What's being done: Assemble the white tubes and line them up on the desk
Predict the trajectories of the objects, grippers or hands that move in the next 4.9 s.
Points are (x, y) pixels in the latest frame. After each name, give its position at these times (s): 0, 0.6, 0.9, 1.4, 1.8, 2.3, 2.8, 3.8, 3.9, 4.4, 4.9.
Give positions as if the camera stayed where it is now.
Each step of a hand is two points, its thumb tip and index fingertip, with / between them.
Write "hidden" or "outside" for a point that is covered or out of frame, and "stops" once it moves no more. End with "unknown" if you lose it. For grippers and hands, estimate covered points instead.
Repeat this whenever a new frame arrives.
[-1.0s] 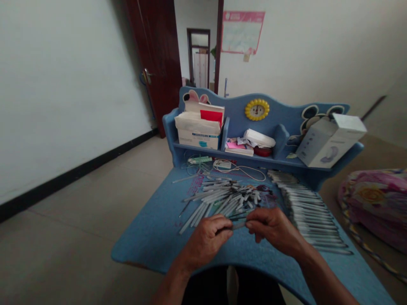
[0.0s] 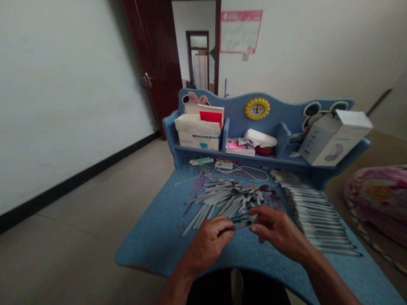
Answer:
white pen tube: (239, 225) (241, 226) (242, 228) (242, 231) (241, 228) (247, 240) (244, 235) (204, 209) (205, 210) (217, 219) (221, 223)
left hand: (233, 234)/(238, 238) (235, 234)/(239, 238) (236, 236)/(240, 240) (236, 235)/(240, 239) (236, 227)/(239, 232) (244, 238)/(245, 244) (238, 232)/(242, 236) (206, 204)/(205, 203) (207, 205)/(205, 203) (216, 211)/(214, 209) (221, 217)/(218, 217)
right hand: (249, 226)/(247, 225) (251, 220)/(255, 237) (250, 222)/(256, 239) (249, 223)/(257, 246) (247, 220)/(254, 240) (252, 236)/(259, 263) (251, 227)/(255, 251) (245, 210)/(244, 212) (241, 221)/(242, 223) (235, 240)/(238, 246) (241, 237)/(240, 243)

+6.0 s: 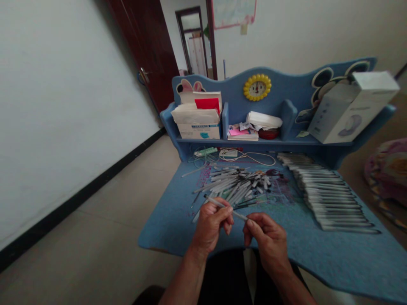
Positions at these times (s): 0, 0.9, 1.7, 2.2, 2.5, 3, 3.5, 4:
white pen tube: (229, 210) (242, 216) (246, 260) (308, 189) (323, 172) (322, 174) hidden hidden
left hand: (233, 206)/(230, 208) (246, 209)/(240, 216) (260, 228)/(251, 235) (237, 201)/(232, 217) (237, 203)/(233, 216) (236, 204)/(232, 217) (236, 205)/(233, 218) (232, 204)/(230, 218)
right hand: (249, 221)/(248, 223) (254, 226)/(246, 224) (257, 223)/(247, 218) (334, 191)/(323, 189) (351, 181)/(341, 182) (348, 183)/(339, 182) (271, 200)/(268, 201) (251, 204)/(250, 207)

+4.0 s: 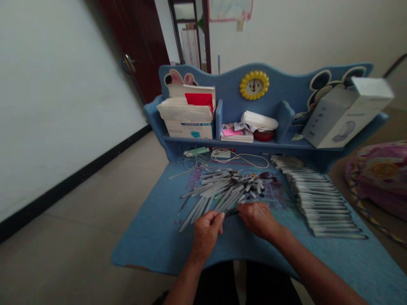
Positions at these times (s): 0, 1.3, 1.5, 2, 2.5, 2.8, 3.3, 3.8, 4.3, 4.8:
white pen tube: hidden hidden hidden (218, 200) (234, 214) (243, 217) (246, 221) (253, 237) (237, 216) (228, 222)
thin black pen refill: hidden hidden (242, 207) (266, 214) (274, 236) (290, 235) (295, 231) (266, 233) hidden hidden
left hand: (224, 214)/(222, 230) (222, 199)/(223, 200) (223, 199)/(224, 198) (216, 205)/(218, 205) (234, 224)/(236, 222) (239, 225)/(241, 224) (241, 227)/(245, 227) (251, 238)/(253, 241) (237, 223)/(238, 220) (230, 226)/(230, 224)
right hand: (244, 212)/(242, 216) (249, 213)/(247, 216) (257, 215)/(253, 215) (275, 229)/(266, 220) (277, 255)/(273, 246) (312, 240)/(304, 236) (316, 235)/(308, 230) (279, 239)/(271, 233) (260, 207)/(256, 204) (249, 198)/(246, 200)

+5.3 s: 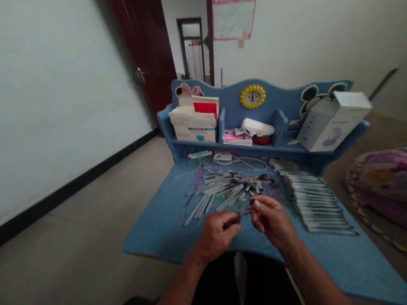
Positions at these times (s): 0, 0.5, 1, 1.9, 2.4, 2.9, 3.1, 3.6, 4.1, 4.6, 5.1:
white pen tube: (239, 217) (239, 220) (239, 235) (244, 240) (244, 240) (244, 237) (245, 238) (246, 236) (249, 231) (238, 218) (218, 212)
small black pen tip: (252, 202) (249, 207) (253, 219) hidden hidden (256, 227) (256, 227) (256, 227) hidden hidden hidden
left hand: (239, 227)/(237, 232) (240, 229)/(240, 234) (242, 241)/(243, 242) (242, 252)/(243, 253) (242, 250)/(243, 249) (241, 247)/(243, 247) (241, 248)/(243, 248) (243, 247)/(246, 248) (244, 237)/(248, 241) (238, 227)/(237, 230) (221, 206)/(221, 209)
right hand: (254, 202)/(250, 200) (250, 208)/(247, 206) (255, 222)/(252, 220) (256, 231)/(268, 250) (257, 228)/(262, 245) (257, 229)/(256, 232) (257, 223)/(263, 240) (257, 226)/(257, 234) (257, 220)/(265, 237) (260, 211)/(264, 224) (255, 198)/(255, 197)

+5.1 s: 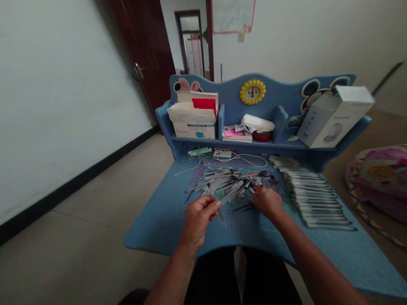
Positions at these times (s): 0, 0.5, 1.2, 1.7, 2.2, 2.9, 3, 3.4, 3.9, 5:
white pen tube: (217, 208) (215, 207) (222, 207) (223, 207) (225, 208) (226, 213) (227, 212) (226, 213) (226, 209) (242, 216)
left hand: (220, 202)/(220, 205) (217, 200)/(217, 204) (219, 200)/(220, 200) (219, 200)/(221, 200) (222, 201)/(223, 204) (227, 208)/(224, 208) (227, 208)/(225, 209) (227, 210)/(225, 211) (228, 207)/(226, 209) (248, 217)/(242, 227)
right hand: (254, 194)/(255, 194) (258, 194)/(258, 196) (240, 227)/(246, 231) (239, 227)/(245, 231) (239, 229)/(241, 223) (241, 229)/(240, 228) (242, 229)/(241, 228) (241, 229)/(243, 232) (239, 224)/(240, 227) (249, 240)/(242, 237)

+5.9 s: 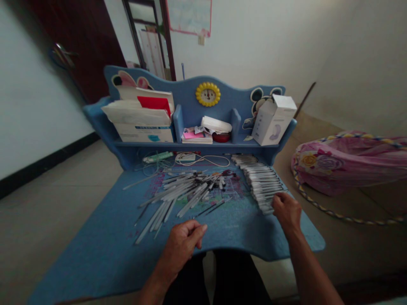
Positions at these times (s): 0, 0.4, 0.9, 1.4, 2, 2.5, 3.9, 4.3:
white pen tube: (254, 216) (271, 212) (280, 214) stops
left hand: (207, 225)/(201, 243) (199, 222)/(194, 240) (188, 219)/(185, 233) (192, 225)/(191, 232) (190, 216)/(191, 219) (195, 208)/(197, 209) (188, 239)/(187, 235) (182, 246)/(185, 241)

